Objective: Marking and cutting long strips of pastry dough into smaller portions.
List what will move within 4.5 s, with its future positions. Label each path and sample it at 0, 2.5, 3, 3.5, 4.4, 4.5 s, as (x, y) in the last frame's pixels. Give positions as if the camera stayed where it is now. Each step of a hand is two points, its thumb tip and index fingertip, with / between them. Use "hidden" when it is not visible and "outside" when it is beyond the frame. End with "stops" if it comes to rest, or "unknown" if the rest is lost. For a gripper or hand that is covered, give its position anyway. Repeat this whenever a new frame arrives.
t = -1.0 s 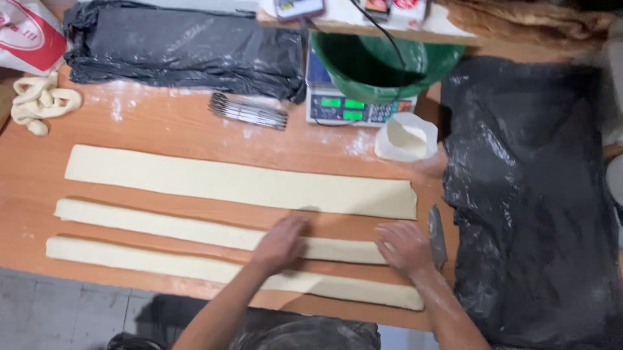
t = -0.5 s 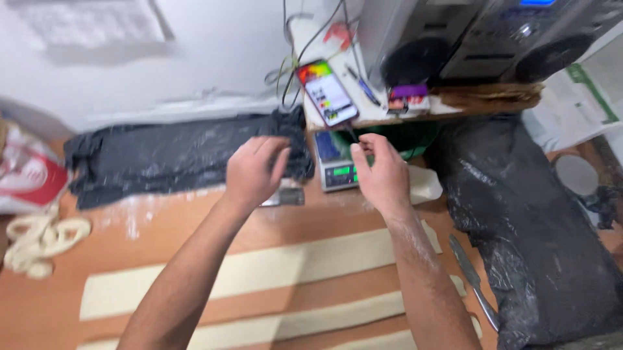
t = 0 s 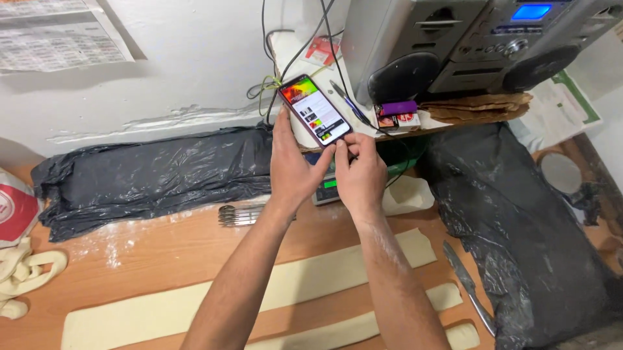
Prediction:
long pastry dough strip: (282, 282) (282, 282) (282, 282) (278, 301) (296, 305) (299, 308)
right hand: (340, 143)/(350, 141) outside outside outside/(57, 338) outside outside

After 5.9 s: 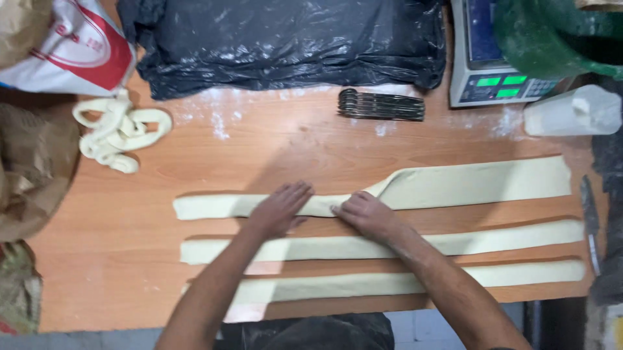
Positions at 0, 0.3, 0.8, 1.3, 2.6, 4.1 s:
long pastry dough strip: (380, 197) (371, 196) (390, 198) (404, 194) (460, 209) (449, 194)
left hand: (306, 218)/(308, 187) (335, 220)/(334, 186) (390, 210)/(394, 178) (431, 208)/(434, 175) (564, 220)/(562, 189) (577, 219)/(572, 192)
right hand: (349, 216)/(337, 199) (371, 214)/(358, 191) (425, 208)/(415, 185) (476, 205)/(473, 172) (575, 221)/(577, 196) outside

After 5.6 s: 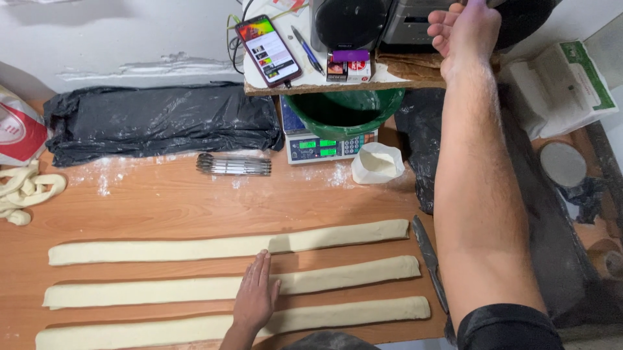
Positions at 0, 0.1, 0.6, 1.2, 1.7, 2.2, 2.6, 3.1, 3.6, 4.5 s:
long pastry dough strip: (229, 327) (229, 327) (229, 327) (229, 327) (195, 339) outside (116, 349) outside (82, 347) hidden
left hand: (279, 282)/(266, 253) (279, 283)/(266, 255) (254, 326)/(237, 298) outside (71, 327)/(50, 323) outside/(33, 339) (45, 349)/(49, 337) outside/(27, 336) outside/(18, 333) outside
right hand: outside/(453, 9) outside/(452, 8) outside/(447, 10) (251, 306)/(253, 275) (175, 335)/(182, 307) outside/(60, 324) outside/(68, 336) outside/(48, 332) outside/(18, 332) outside

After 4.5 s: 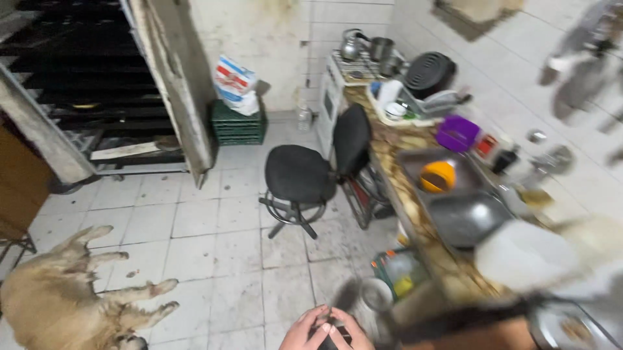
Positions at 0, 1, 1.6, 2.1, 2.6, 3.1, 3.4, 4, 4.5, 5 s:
metal multi-blade dough cutter: hidden hidden hidden hidden hidden outside (205, 121) (179, 207) outside outside
left hand: (324, 324)/(322, 306) (233, 131)/(233, 128) outside outside outside outside/(241, 6) (221, 94)/(224, 114) (234, 180)/(222, 204) outside outside
right hand: (332, 328)/(333, 308) (256, 61)/(257, 50) outside outside unknown

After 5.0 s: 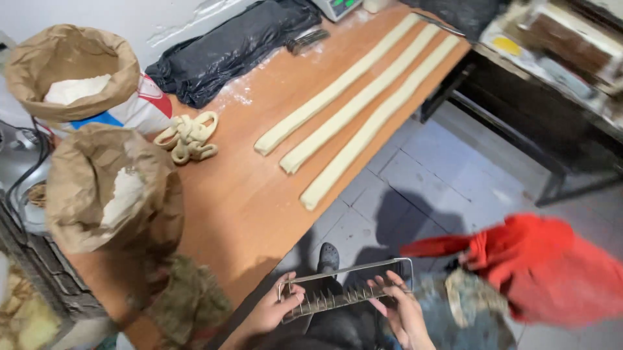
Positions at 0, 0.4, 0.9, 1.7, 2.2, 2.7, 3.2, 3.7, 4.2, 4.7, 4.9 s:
long pastry dough strip: (382, 115) (382, 115) (376, 109) stops
metal multi-blade dough cutter: (343, 292) (370, 194) (352, 174) (338, 170) (343, 168) (322, 171) (322, 176) (327, 180) (322, 170) stops
left hand: (300, 295)/(297, 277) (312, 204)/(295, 194) (306, 192)/(297, 179) (297, 190)/(291, 189) (304, 194)/(293, 180) (301, 204)/(287, 191) (296, 210)/(292, 203) (300, 213)/(299, 214) (297, 207)/(296, 207) stops
right hand: (389, 286)/(387, 273) (394, 175)/(384, 172) (374, 151)/(370, 151) (357, 147)/(352, 152) (363, 147)/(358, 152) (341, 151)/(336, 156) (341, 158)/(341, 165) (347, 163)/(350, 157) (339, 152)/(341, 147) stops

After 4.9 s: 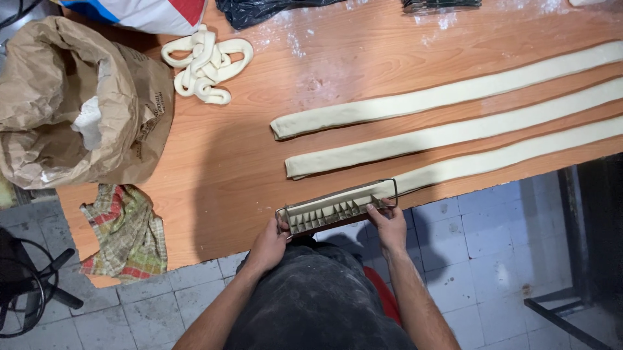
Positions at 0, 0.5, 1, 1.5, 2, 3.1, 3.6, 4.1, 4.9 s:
metal multi-blade dough cutter: (336, 209) (396, 202) (430, 190) (437, 181) (430, 180) (428, 180) (428, 184) (436, 187) (531, 172)
left hand: (284, 232)/(284, 228) (335, 226)/(335, 223) (373, 209)/(372, 206) (380, 192)/(380, 192) (377, 188)/(377, 193) (378, 192)/(379, 197) (375, 194)/(373, 197) (391, 200)/(388, 203) (468, 190)/(470, 184)
right hand: (371, 207)/(381, 200) (436, 207)/(445, 199) (471, 193)/(475, 183) (476, 179)/(479, 174) (471, 175)/(474, 172) (467, 177)/(470, 171) (468, 181)/(471, 177) (474, 184)/(473, 179) (581, 171)/(578, 166)

